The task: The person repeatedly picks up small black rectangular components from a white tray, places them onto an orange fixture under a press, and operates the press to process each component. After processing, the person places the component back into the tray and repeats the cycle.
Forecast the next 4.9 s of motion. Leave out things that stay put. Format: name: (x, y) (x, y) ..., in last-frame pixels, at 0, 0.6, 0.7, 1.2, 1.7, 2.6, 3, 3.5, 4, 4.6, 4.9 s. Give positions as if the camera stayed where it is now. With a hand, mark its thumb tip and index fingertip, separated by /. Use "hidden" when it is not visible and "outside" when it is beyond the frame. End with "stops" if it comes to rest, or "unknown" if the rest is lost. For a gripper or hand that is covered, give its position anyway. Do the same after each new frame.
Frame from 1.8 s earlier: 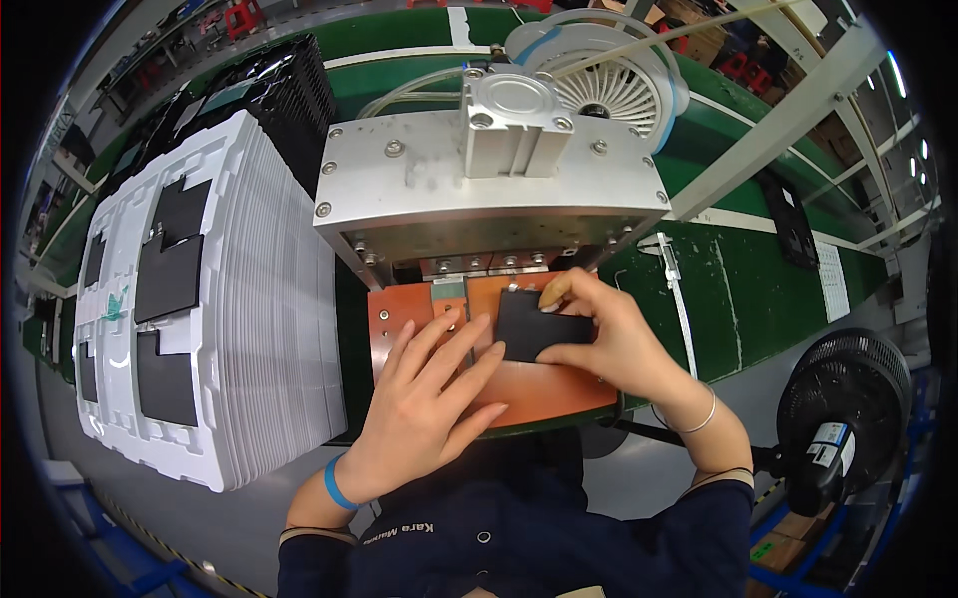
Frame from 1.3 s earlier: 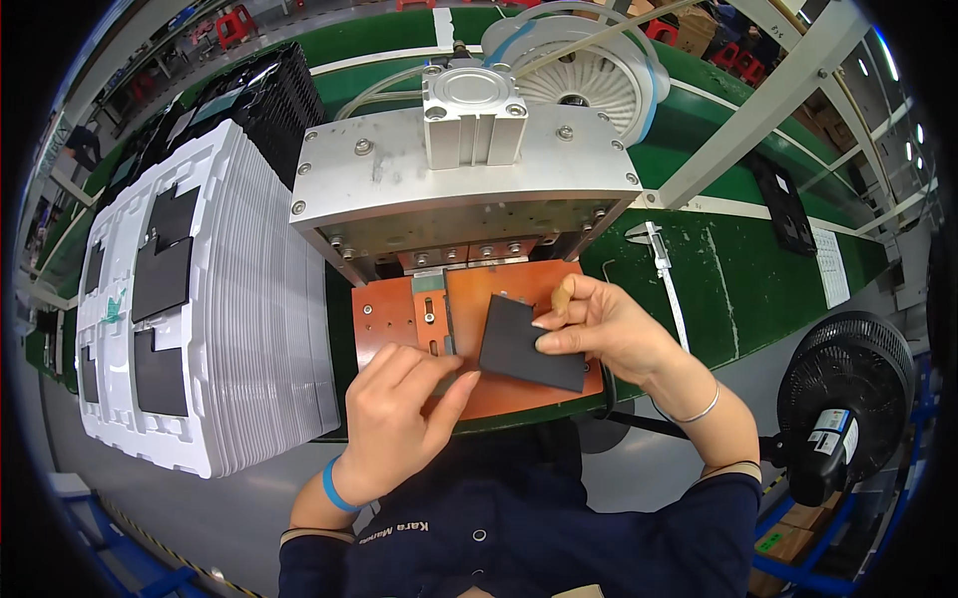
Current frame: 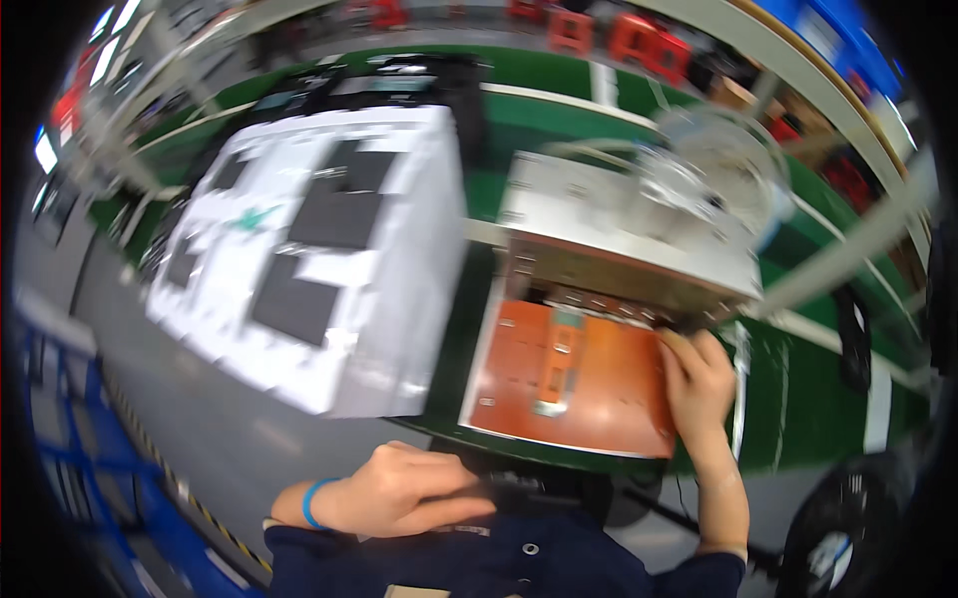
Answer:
black notched rectangular component: (516, 487) (290, 166) stops
black notched rectangular component: (335, 214) (346, 195) (346, 194) (623, 379) (592, 387) (598, 393) (604, 360) (602, 373) (603, 383) (600, 378) (603, 363)
left hand: (478, 507)/(459, 494) (276, 161)/(253, 183) (285, 159)/(269, 139) (337, 495)/(323, 437) (566, 463)/(580, 400) (560, 470)/(580, 399) (575, 448)/(586, 370) (572, 455)/(586, 384) (569, 455)/(583, 388) (569, 445)/(584, 383) (569, 434)/(589, 375)
right hand: (662, 349)/(669, 335) (354, 236)/(361, 184) (356, 239)/(359, 189) (622, 418)/(636, 374) (602, 378)/(595, 352) (604, 424)/(618, 387) (610, 391)/(621, 358) (609, 398)/(620, 367) (605, 399)/(621, 370) (607, 396)/(621, 370) (610, 391)/(624, 365)

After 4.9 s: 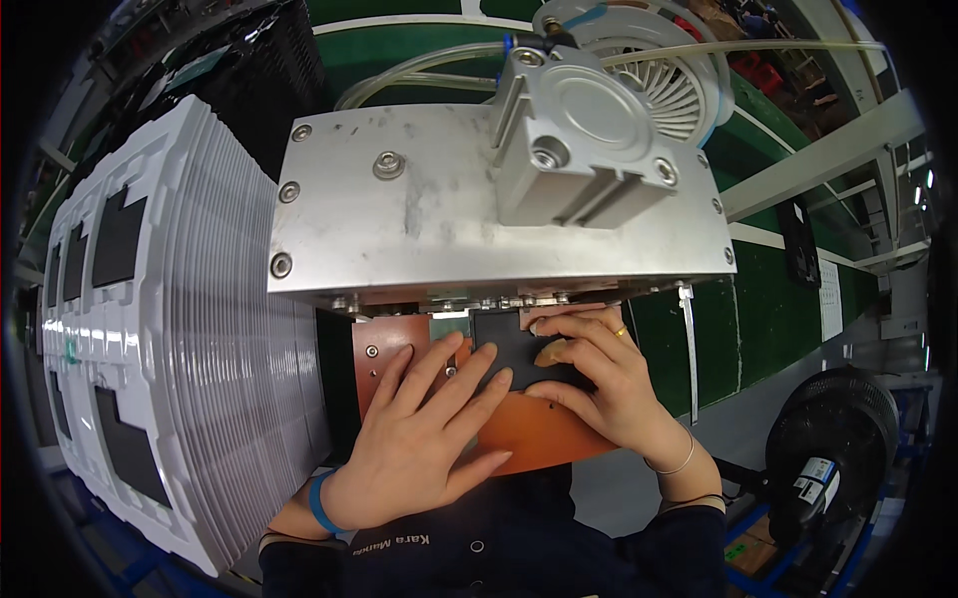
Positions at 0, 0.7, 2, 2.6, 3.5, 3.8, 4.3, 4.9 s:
black notched rectangular component: (519, 353) (521, 344) (492, 511) (85, 427) stops
black notched rectangular component: (130, 450) (130, 450) (130, 450) (138, 420) (554, 386) (533, 395) (512, 395) (520, 396)
black notched rectangular component: (58, 405) (58, 405) (58, 405) (62, 397) (100, 299) (89, 331) stops
left hand: (499, 457)/(504, 383) (493, 444)/(503, 377) (431, 573)/(419, 552) (68, 391)/(67, 392) (92, 217)/(96, 239) (91, 407)/(71, 366) (504, 490)/(506, 421) (501, 494)/(499, 418)
right hand: (535, 392)/(546, 361) (535, 386)/(549, 358) (562, 458)/(569, 448) (179, 443)/(167, 352) (575, 379)/(576, 342) (535, 374)/(532, 352) (525, 371)/(505, 335) (538, 421)/(543, 378)

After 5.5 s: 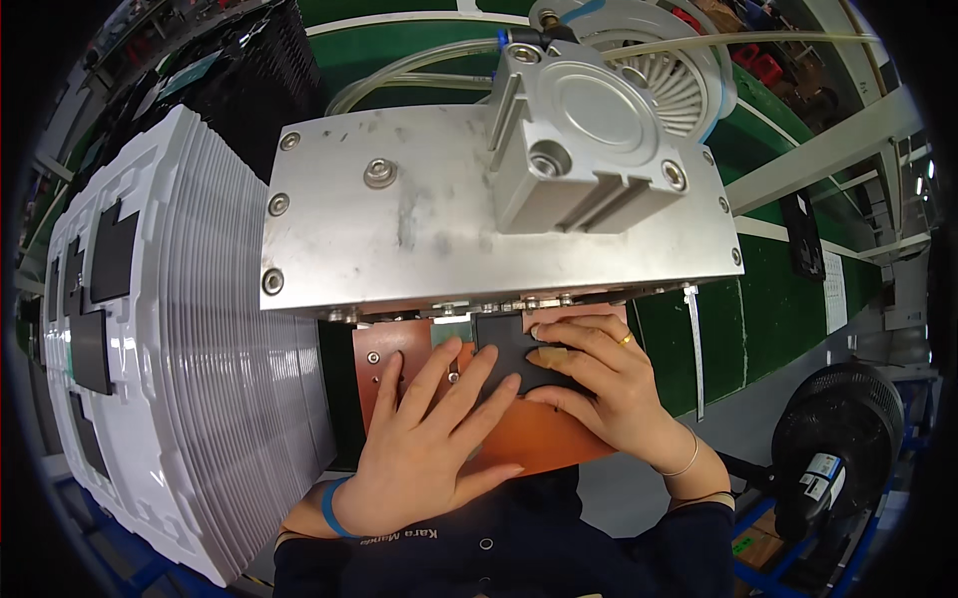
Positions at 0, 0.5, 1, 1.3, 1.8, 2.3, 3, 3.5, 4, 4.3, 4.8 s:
black notched rectangular component: (519, 353) (523, 368) (526, 371) (521, 364) (536, 388) hidden (75, 414) (64, 419) stops
black notched rectangular component: (90, 348) (90, 348) (90, 348) (90, 348) (90, 348) (90, 348) (64, 409) (535, 387) (513, 394) (515, 392) (525, 392)
right hand: (536, 396)/(539, 356) (539, 401)/(542, 362) (535, 404)/(542, 363) (536, 401)/(542, 365) (563, 415)/(587, 377) (146, 433)/(104, 379) (143, 417)/(95, 382) (561, 417)/(563, 383) (524, 379)/(499, 341) (527, 374)/(502, 340) (538, 431)/(539, 392)

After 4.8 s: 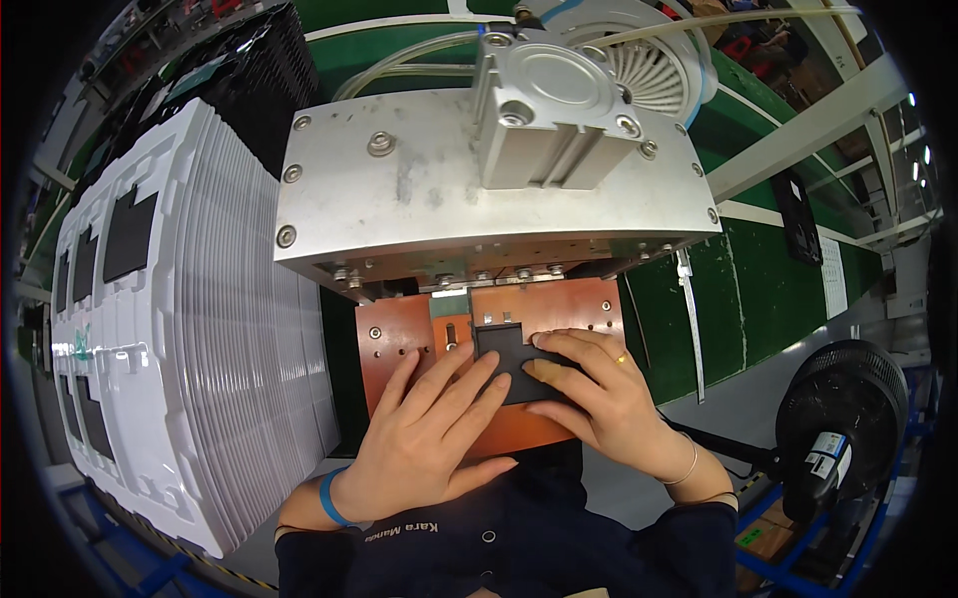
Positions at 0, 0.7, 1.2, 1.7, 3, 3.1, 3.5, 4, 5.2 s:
black notched rectangular component: (82, 266) (82, 266) (82, 266) (82, 266) (82, 266) (82, 266) (82, 266) (82, 266) (35, 314)
black notched rectangular component: (93, 419) (93, 419) (93, 419) (93, 419) (93, 419) (93, 419) (93, 419) (93, 419) (80, 470)
black notched rectangular component: (67, 407) (67, 407) (67, 407) (67, 407) (67, 407) (67, 407) (67, 407) (67, 407) (67, 467)
black notched rectangular component: (522, 366) (517, 335) (520, 349) (519, 350) (535, 429) (503, 501) (142, 425) (145, 425) (106, 478)
left hand: (509, 465)/(500, 384) (522, 459)/(504, 363) (523, 460)/(503, 366) (520, 455)/(501, 367) (518, 489)/(499, 431) (451, 557)/(407, 521) (115, 413)/(86, 368) (69, 343)/(71, 349) unknown
right hand: (537, 408)/(536, 367) (533, 378)/(534, 337) (535, 380)/(537, 339) unknown

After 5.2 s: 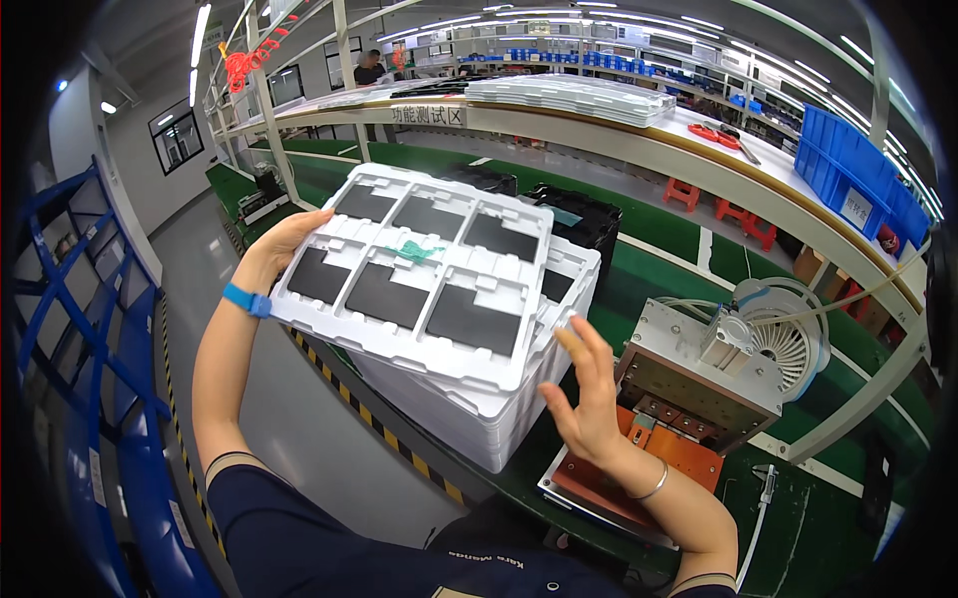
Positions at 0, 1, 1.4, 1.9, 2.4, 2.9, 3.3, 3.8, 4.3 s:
white plastic compartment tray: (412, 259) (477, 34) (530, 81) (556, 87) stops
black notched rectangular component: (555, 284) (555, 284) (555, 284) (555, 284) (528, 270) (604, 353) (671, 471) (657, 463) (655, 460)
black notched rectangular component: hidden (424, 236) (424, 236) (424, 236) (434, 236) (483, 270) stops
left hand: (331, 210)/(345, 221) (354, 52)/(362, 55) (434, 56)/(434, 59) (435, 180)/(421, 190) (463, 221)/(454, 222) (521, 237)/(510, 246) (514, 389)/(540, 363) (606, 531)/(629, 484) (605, 534)/(628, 485)
right hand: (537, 387)/(557, 330) (556, 408)/(574, 351) (542, 432)/(553, 384) (570, 341)/(573, 321) (524, 294)/(564, 273) (624, 378)/(642, 352) (672, 490)/(679, 474) (653, 481)/(653, 457) (650, 482)/(653, 452)

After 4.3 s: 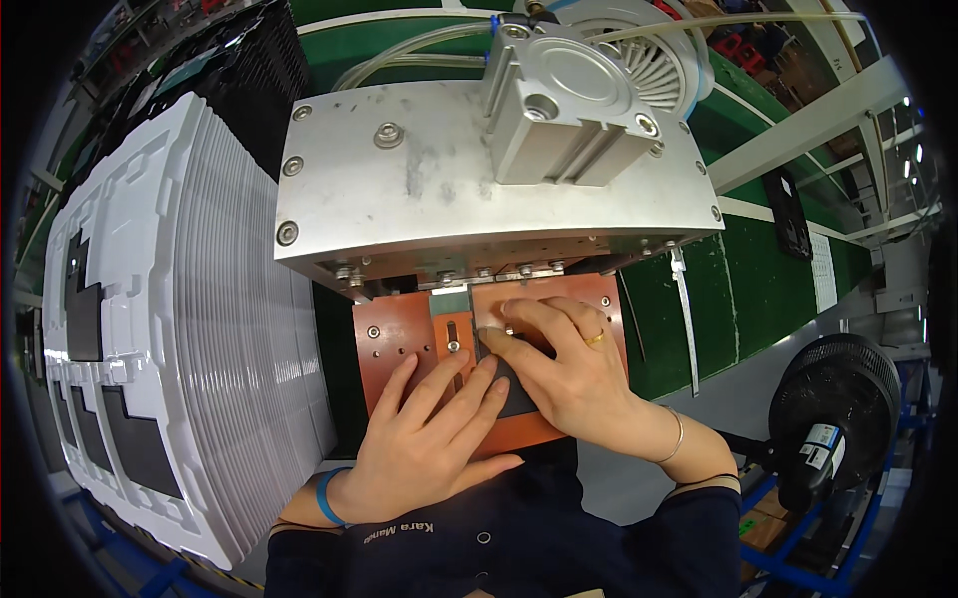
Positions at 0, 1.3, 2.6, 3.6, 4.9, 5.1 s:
black notched rectangular component: (512, 380) (519, 345) (515, 328) (41, 300) (53, 290) (53, 290)
black notched rectangular component: (84, 320) (84, 320) (84, 320) (71, 334) (524, 381) (517, 383)
left hand: (509, 460)/(494, 388) (518, 450)/(497, 365) (507, 437)/(497, 356) unknown
right hand: (521, 361)/(500, 327) (535, 377)/(541, 342) (534, 367)/(538, 338) (107, 352)/(95, 287) (539, 361)/(535, 346) (527, 361)/(513, 345)

